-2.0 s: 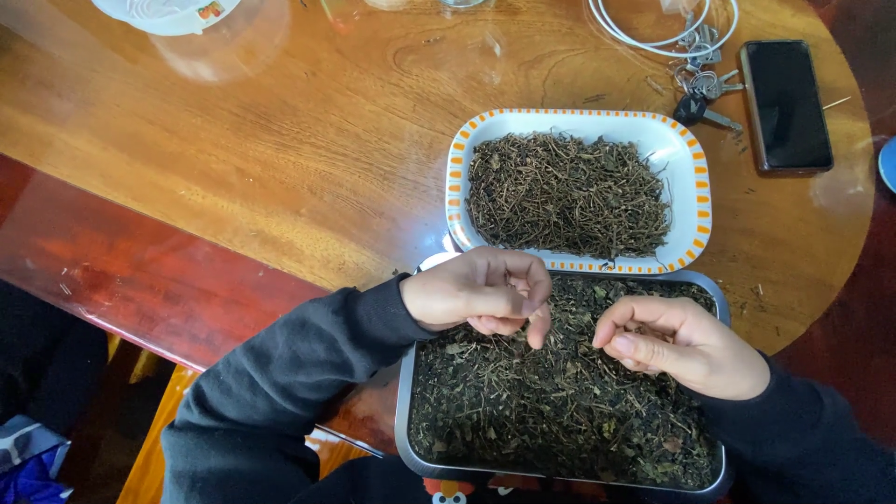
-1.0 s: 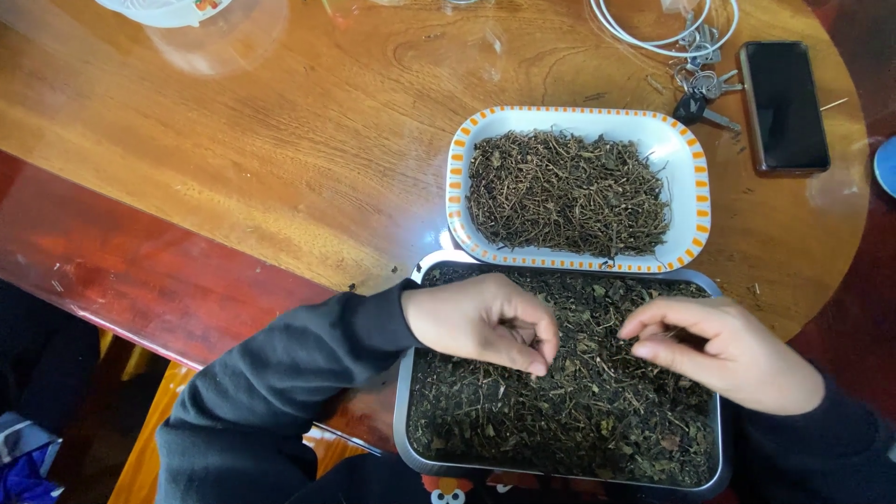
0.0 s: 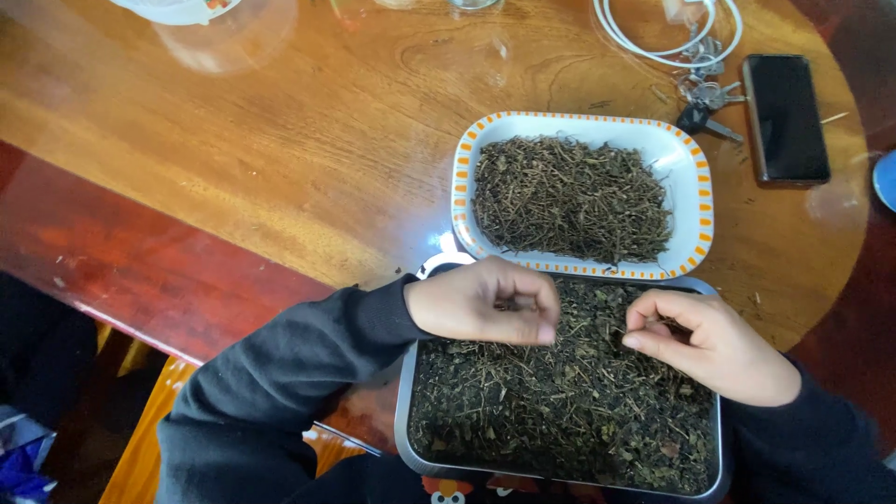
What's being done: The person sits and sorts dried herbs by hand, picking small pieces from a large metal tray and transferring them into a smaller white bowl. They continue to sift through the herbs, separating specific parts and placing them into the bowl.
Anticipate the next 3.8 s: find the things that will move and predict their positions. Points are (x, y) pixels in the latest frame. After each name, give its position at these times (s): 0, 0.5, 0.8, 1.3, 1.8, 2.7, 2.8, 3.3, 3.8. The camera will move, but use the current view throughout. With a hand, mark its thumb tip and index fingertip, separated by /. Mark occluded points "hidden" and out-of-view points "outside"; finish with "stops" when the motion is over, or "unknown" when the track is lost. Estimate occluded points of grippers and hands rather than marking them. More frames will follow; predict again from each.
small bunch of dried herb stems: (510, 302) hidden hidden hidden (501, 338) (522, 327) (522, 321) (513, 316) hidden
small bunch of dried herb stems: (675, 329) (686, 330) (693, 331) (707, 332) hidden hidden hidden hidden (728, 307)
left hand: (550, 342)/(549, 340) (501, 354)/(514, 355) (527, 362)/(528, 367) (530, 319)/(531, 316) (510, 367)/(515, 342) (549, 357)/(543, 356) (552, 346)/(545, 354) (540, 308)/(526, 322) (539, 298)/(546, 304)
right hand: (625, 339)/(635, 342) (648, 320)/(654, 344) (646, 322)/(648, 336) (705, 313)/(714, 338) (663, 317)/(651, 324) (616, 352)/(624, 352) (619, 350)/(624, 348) (617, 353)/(628, 359) (734, 303)/(737, 302)

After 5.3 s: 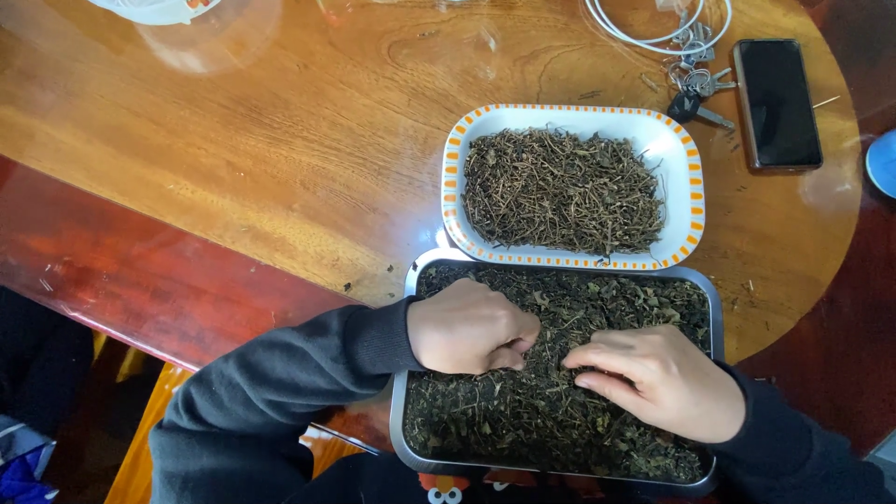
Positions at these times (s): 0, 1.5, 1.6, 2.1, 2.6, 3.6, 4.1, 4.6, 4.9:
small bunch of dried herb stems: hidden (520, 334) (518, 331) (515, 335) hidden hidden hidden hidden (491, 291)
small bunch of dried herb stems: hidden (625, 329) (625, 327) (641, 333) (664, 327) hidden hidden (637, 357) (654, 339)
left hand: (521, 364)/(508, 351) (550, 363)/(546, 365) (547, 360)/(544, 361) (548, 315)/(535, 334) (511, 372)/(505, 359) (515, 322)/(507, 315) (501, 335)/(493, 336) (534, 315)/(516, 327) (533, 324)/(497, 319)
right hand: (576, 381)/(567, 366) (620, 324)/(612, 335) (620, 324)/(613, 333) (632, 320)/(632, 330) (659, 315)/(662, 324) (562, 384)/(564, 384) (581, 369)/(578, 368) (617, 331)/(629, 363) (647, 338)/(638, 356)

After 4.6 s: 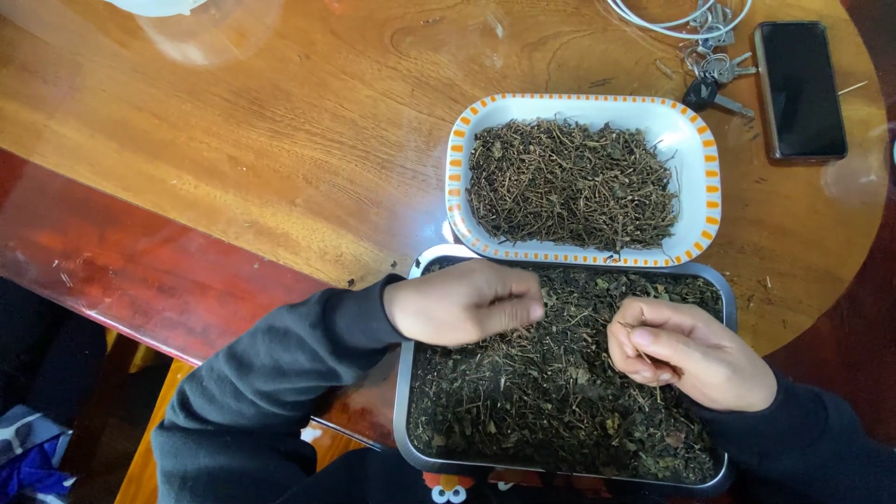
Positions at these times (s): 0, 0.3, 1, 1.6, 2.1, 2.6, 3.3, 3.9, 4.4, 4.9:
small bunch of dried herb stems: hidden (495, 288) (500, 303) (504, 315) (514, 335) (495, 293) hidden hidden hidden hidden
small bunch of dried herb stems: (648, 357) (666, 339) (669, 336) (668, 331) (639, 348) (643, 342) (643, 338) (643, 334) hidden hidden
left hand: (540, 313)/(521, 325) (538, 323)/(501, 318) (527, 353)/(508, 339) (538, 344)/(505, 339) (536, 376)/(518, 355) (530, 335)/(510, 304) (487, 346)/(479, 326) (526, 325)/(534, 326) (530, 290)/(523, 312) (535, 280)/(532, 307)
right hand: (627, 330)/(639, 363) (658, 338)/(649, 356) (672, 327)/(648, 341) (670, 323)/(648, 337) (610, 365)/(585, 366) (621, 354)/(593, 361) (596, 360)/(577, 355) (654, 344)/(619, 362) (526, 356)/(509, 325) (534, 355)/(506, 338)

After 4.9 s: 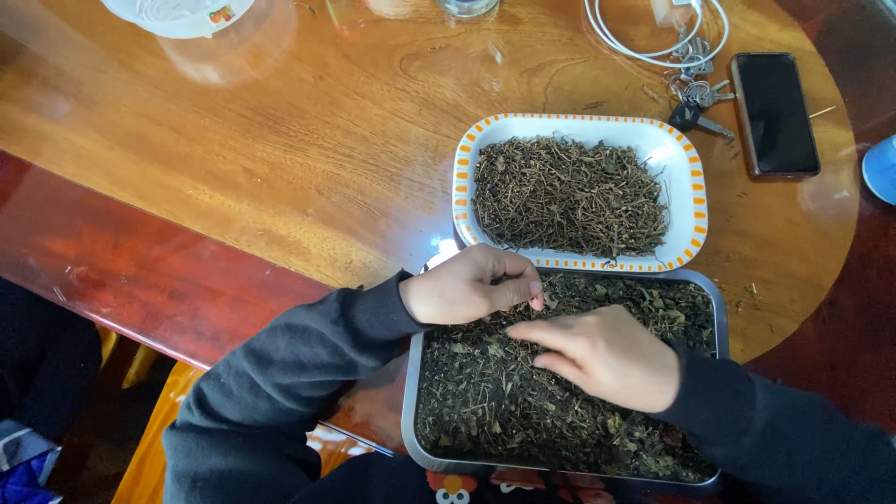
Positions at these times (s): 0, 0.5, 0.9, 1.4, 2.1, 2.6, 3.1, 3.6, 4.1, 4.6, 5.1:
left hand: (542, 279)/(540, 305) (545, 298)/(544, 321) (539, 282)/(530, 305) (630, 212)/(642, 202) (561, 296)/(561, 291) (542, 307)/(543, 291) (533, 306)/(542, 297) (541, 302)/(546, 297) (549, 313)/(557, 312) (562, 317)/(561, 310) (562, 316)/(560, 310)
right hand: (541, 351)/(514, 335) (584, 336)/(585, 346) (626, 330)/(628, 337) (627, 208)/(608, 191) (681, 221)/(671, 205) (630, 192)/(633, 184) (653, 250)/(653, 243) (664, 261)/(666, 254) (661, 261)/(657, 252) (646, 263)/(643, 258) (662, 244)/(663, 237)

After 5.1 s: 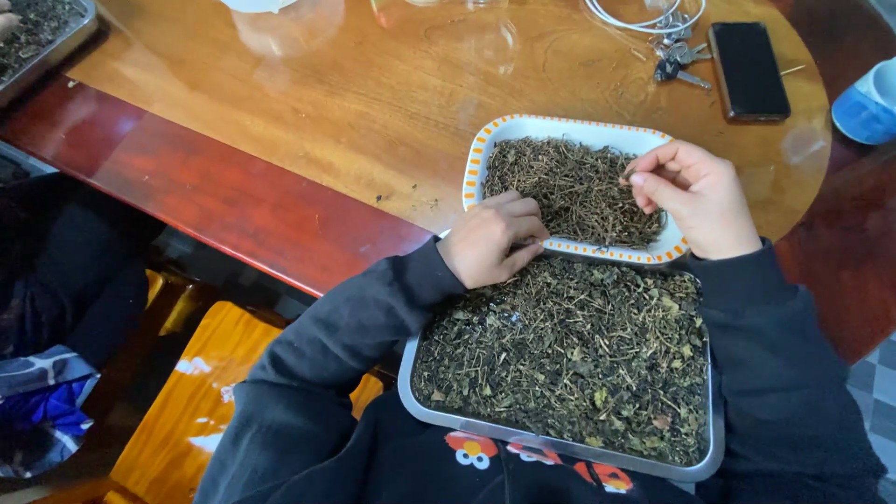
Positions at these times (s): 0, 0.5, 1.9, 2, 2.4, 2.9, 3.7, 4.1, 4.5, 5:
small dark dried leaf piece: (624, 178) (633, 166) (666, 151) (662, 155) (663, 156) (659, 157) (656, 161) (663, 159) (636, 184) (665, 177)
left hand: (541, 245)/(540, 242) (538, 250)/(537, 247) (544, 252)/(537, 249) (544, 253)/(540, 250) (546, 255)/(545, 250) (539, 237)/(555, 229) (552, 320)/(566, 310) (562, 318)/(557, 318) (523, 266)/(510, 264) (546, 206)/(542, 206)
right hand: (633, 181)/(633, 174) (647, 167)/(649, 163) (666, 158)/(671, 151) (665, 159)/(672, 149) (662, 161)/(667, 154) (658, 163)/(663, 153) (662, 168)/(665, 159) (668, 165)/(672, 157) (642, 181)/(645, 178) (676, 179)/(678, 173)

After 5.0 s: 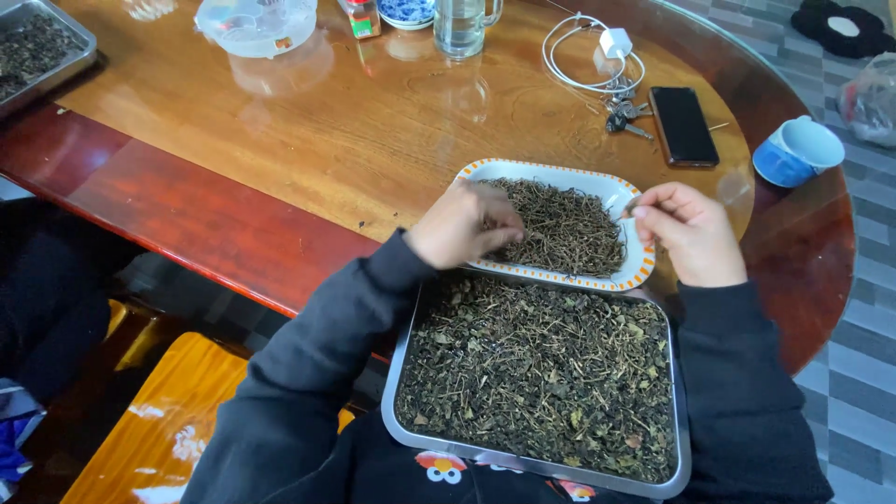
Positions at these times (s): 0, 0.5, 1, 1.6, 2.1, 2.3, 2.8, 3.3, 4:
small dark dried leaf piece: (626, 213) (675, 196) (671, 198) stops
left hand: (524, 236)/(520, 236) (498, 170)/(504, 166) (500, 184)/(507, 184) (498, 184)/(504, 184) (502, 359)/(495, 354) (506, 396)/(496, 385) (534, 396)/(512, 395) (484, 352)/(482, 352) (465, 360)/(473, 359)
right hand: (635, 216)/(637, 211) (685, 197)/(691, 196) (674, 204)/(685, 193) (586, 381)/(588, 365) (615, 377)/(616, 378) (645, 379)/(639, 375) (678, 395)/(681, 379) (587, 431)/(583, 417) (627, 395)/(631, 408)

